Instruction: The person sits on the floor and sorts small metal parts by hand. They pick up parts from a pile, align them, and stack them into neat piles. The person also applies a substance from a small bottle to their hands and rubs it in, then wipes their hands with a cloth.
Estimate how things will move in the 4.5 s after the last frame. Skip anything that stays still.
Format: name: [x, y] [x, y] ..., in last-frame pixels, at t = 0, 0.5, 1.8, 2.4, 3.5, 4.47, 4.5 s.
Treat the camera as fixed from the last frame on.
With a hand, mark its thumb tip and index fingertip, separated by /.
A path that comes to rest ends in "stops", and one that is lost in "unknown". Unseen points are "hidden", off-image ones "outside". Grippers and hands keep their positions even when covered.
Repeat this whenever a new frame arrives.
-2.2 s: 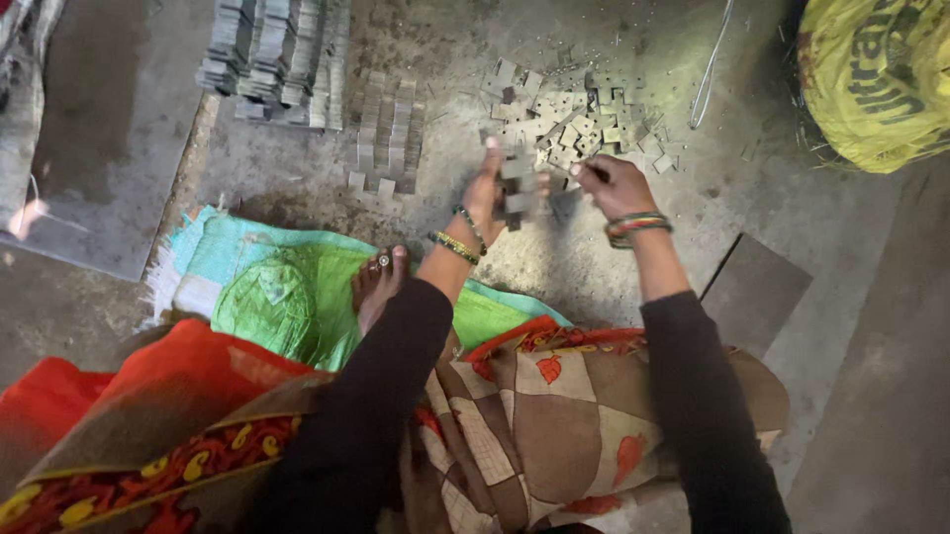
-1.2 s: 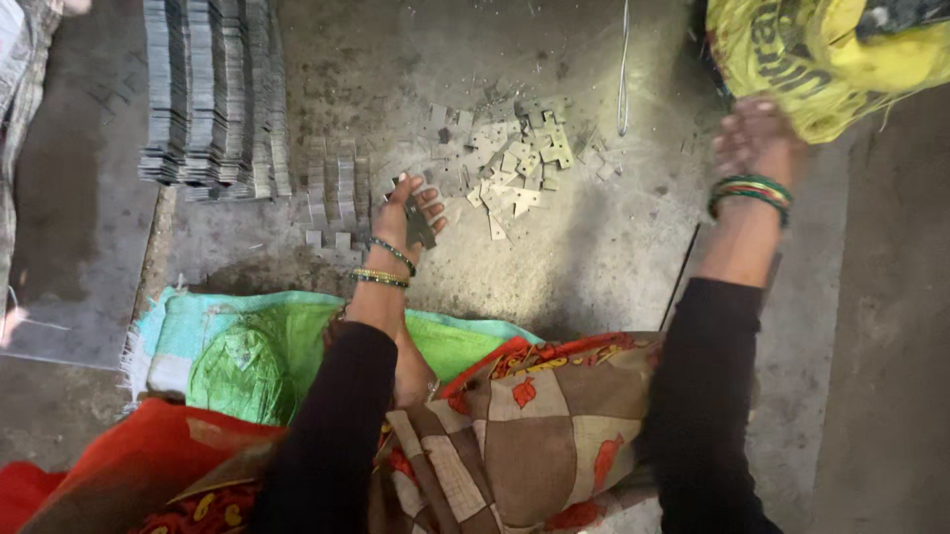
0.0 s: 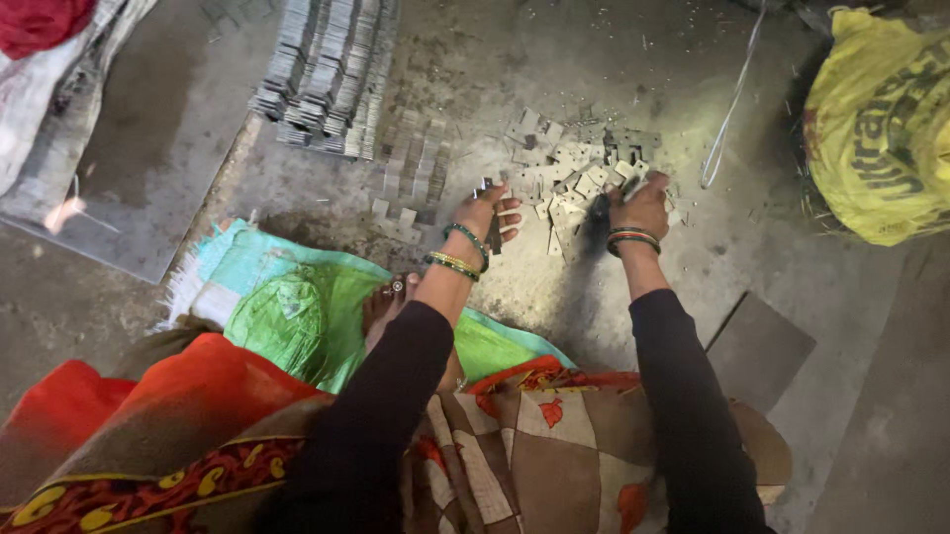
stack of notched metal plates: [491, 218] [513, 221] [499, 223] [473, 217] [491, 228] [506, 239] [506, 238]
notched metal plate: [634, 188] [564, 232] hidden hidden hidden hidden hidden
left hand: [511, 174]/[514, 186] [494, 161]/[530, 187] [491, 171]/[523, 203] [473, 163]/[493, 190] [503, 176]/[513, 199] [489, 186]/[529, 222] [488, 185]/[528, 222]
right hand: [611, 180]/[671, 161] [575, 212]/[585, 213] [569, 230]/[557, 209] [597, 236]/[573, 225] [603, 285]/[591, 254] [649, 223]/[670, 227] [657, 222]/[678, 224]

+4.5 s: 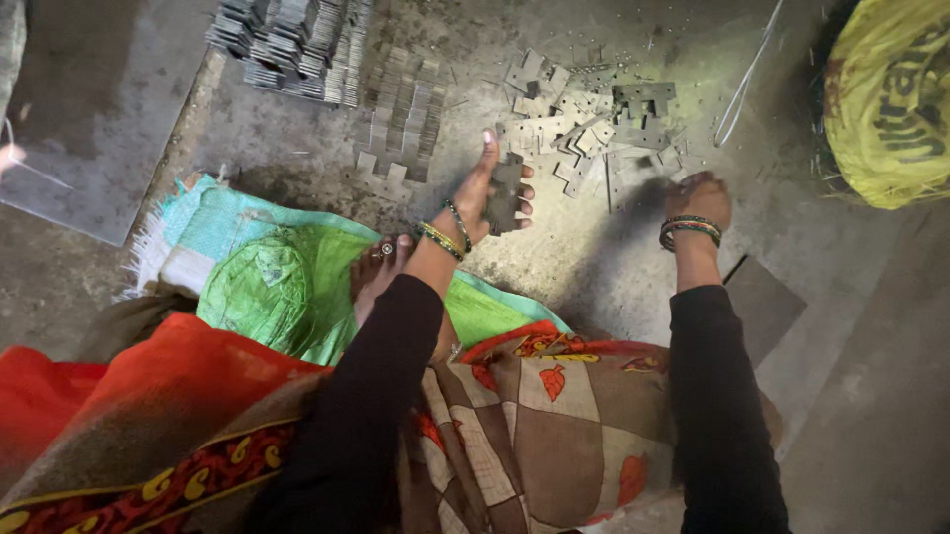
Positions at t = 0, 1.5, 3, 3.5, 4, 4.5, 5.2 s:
stack of notched metal plates: [505, 193] [474, 161] [478, 154] [494, 178] [494, 173] [509, 182] [511, 188]
left hand: [487, 134]/[528, 176] [471, 116]/[490, 127] [464, 105]/[499, 122] [483, 118]/[530, 151] [496, 123]/[525, 142] [513, 135]/[546, 156] [536, 145]/[535, 174]
right hand: [662, 178]/[683, 180] [576, 169]/[587, 151] [558, 104]/[568, 92] [589, 164]/[571, 129] [602, 155]/[621, 147] [592, 205]/[614, 189] [648, 155]/[656, 143]

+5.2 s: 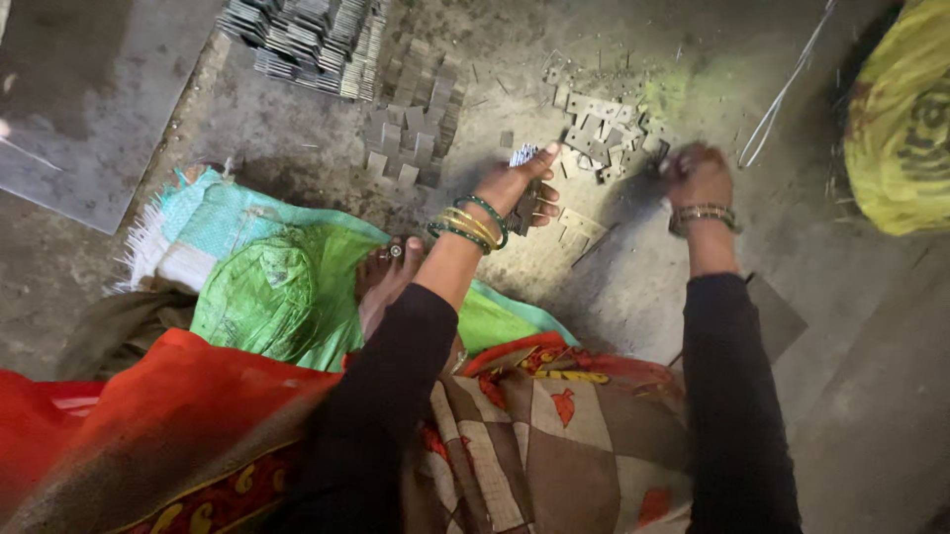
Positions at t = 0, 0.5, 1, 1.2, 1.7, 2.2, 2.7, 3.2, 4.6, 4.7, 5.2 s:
stack of notched metal plates: [525, 190] [527, 185] [536, 188] [541, 205] [530, 190] [520, 165] [518, 177] [510, 192] [503, 159] stops
notched metal plate: hidden hidden [645, 169] [612, 193] hidden hidden hidden hidden hidden hidden hidden
left hand: [555, 148]/[551, 176] [550, 144]/[557, 167] [542, 143]/[562, 166] [546, 151]/[573, 188] [550, 152]/[562, 170] [507, 122]/[536, 137] [500, 135]/[537, 146] [507, 138]/[540, 161] [499, 128]/[524, 127] stops
right hand: [664, 163]/[674, 151] [653, 151]/[671, 142] [662, 176]/[676, 166] [643, 166]/[644, 149] [633, 186]/[652, 179] [572, 242]/[589, 210] [595, 148]/[614, 128] [581, 132]/[589, 115] [884, 141]/[910, 119] [896, 145]/[923, 115] [610, 192]/[596, 168]

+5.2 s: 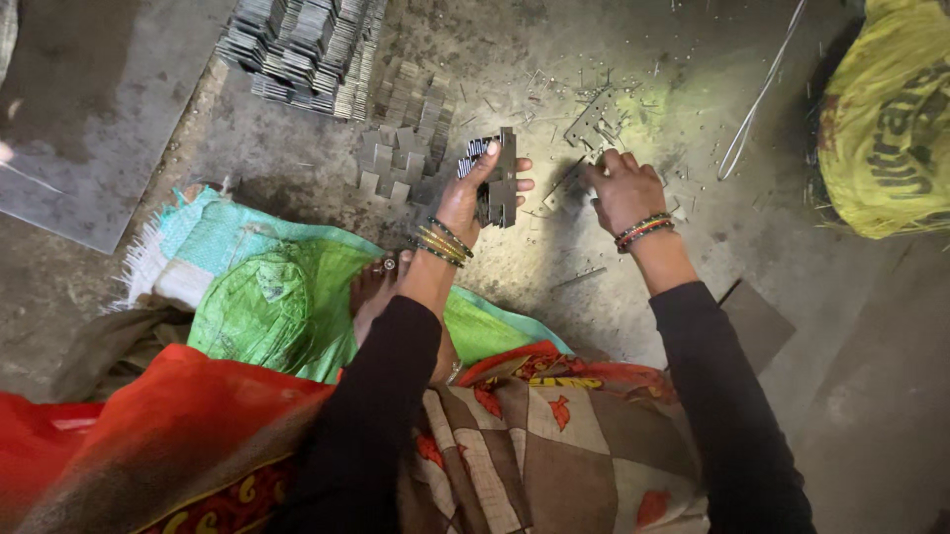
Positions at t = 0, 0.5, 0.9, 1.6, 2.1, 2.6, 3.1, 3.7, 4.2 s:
stack of notched metal plates: [494, 177] [490, 178] [492, 181] [486, 184] [481, 176] [484, 178] [479, 170] [459, 112] [404, 89]
notched metal plate: hidden hidden hidden [602, 165] [594, 156] [585, 147] [607, 159] [611, 196] [462, 224]
left hand: [491, 148]/[512, 146] [486, 147]/[508, 148] [490, 149]/[509, 153] [465, 151]/[496, 151] [457, 153]/[490, 147] [464, 152]/[493, 148] [464, 146]/[491, 142] [434, 67]/[465, 56] [348, 28]/[389, 15]
right hand: [596, 202]/[582, 180] [590, 196]/[573, 172] [584, 198]/[581, 184] [610, 144]/[610, 132] [595, 131]/[641, 130] [569, 138]/[623, 131] [617, 168]/[634, 147] [619, 210]/[628, 194] [484, 229]/[484, 219]

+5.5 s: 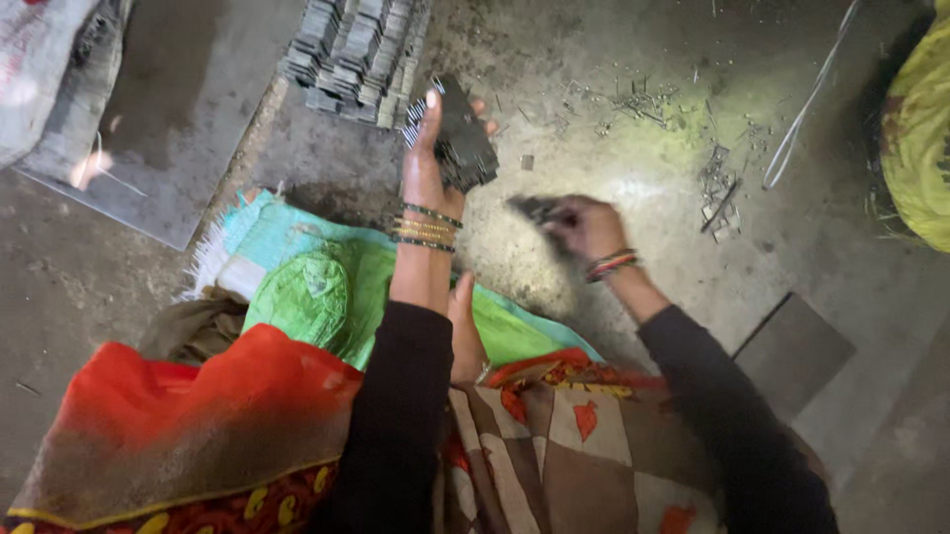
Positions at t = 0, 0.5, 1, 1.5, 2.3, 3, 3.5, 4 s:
stack of notched metal plates: [459, 136] [459, 134] [479, 148] [558, 236] [577, 202] [583, 208] [577, 208] [557, 197]
notched metal plate: [536, 211] [630, 84] [724, 102] [588, 229] hidden hidden hidden hidden
left hand: [428, 101]/[457, 95] [432, 103]/[464, 99] [461, 115]/[486, 114] [574, 194]/[561, 201] [551, 161]/[588, 175] [561, 228]/[563, 183] [555, 228]/[557, 184] [448, 169]/[479, 134]
right hand: [550, 217]/[558, 204] [633, 93]/[626, 87] [717, 105]/[720, 123] [595, 252]/[601, 231] [566, 232]/[598, 192] [574, 232]/[633, 177] [561, 233]/[615, 179] [559, 222]/[578, 177]

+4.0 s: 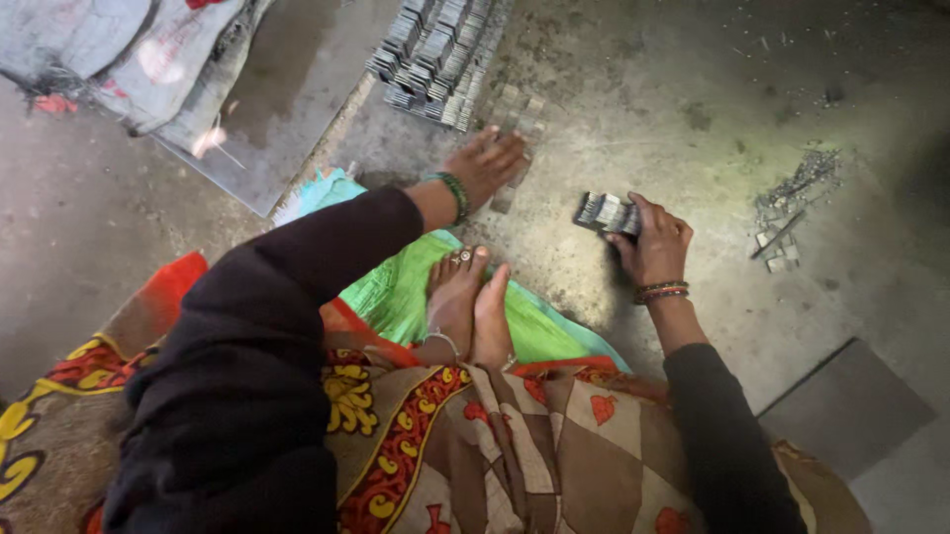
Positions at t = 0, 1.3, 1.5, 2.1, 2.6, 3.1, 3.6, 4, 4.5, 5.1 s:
stack of notched metal plates: [609, 214] [537, 150] hidden hidden hidden hidden hidden hidden hidden hidden
left hand: [506, 178]/[539, 148] [562, 57]/[578, 14] [576, 55]/outside [552, 41]/[562, 1] [579, 192]/[589, 155] [584, 187]/[591, 149] [579, 206]/[586, 171] [572, 210]/[584, 171] [567, 224]/[576, 188] [587, 177]/[587, 148]
right hand: [608, 239]/[631, 196] [529, 170]/[555, 122] [522, 129]/[549, 79] [524, 96]/[552, 31] [934, 152]/outside [816, 142]/[783, 126] [790, 63]/[786, 47] [826, 56]/[866, 23] outside [879, 174]/[900, 145]

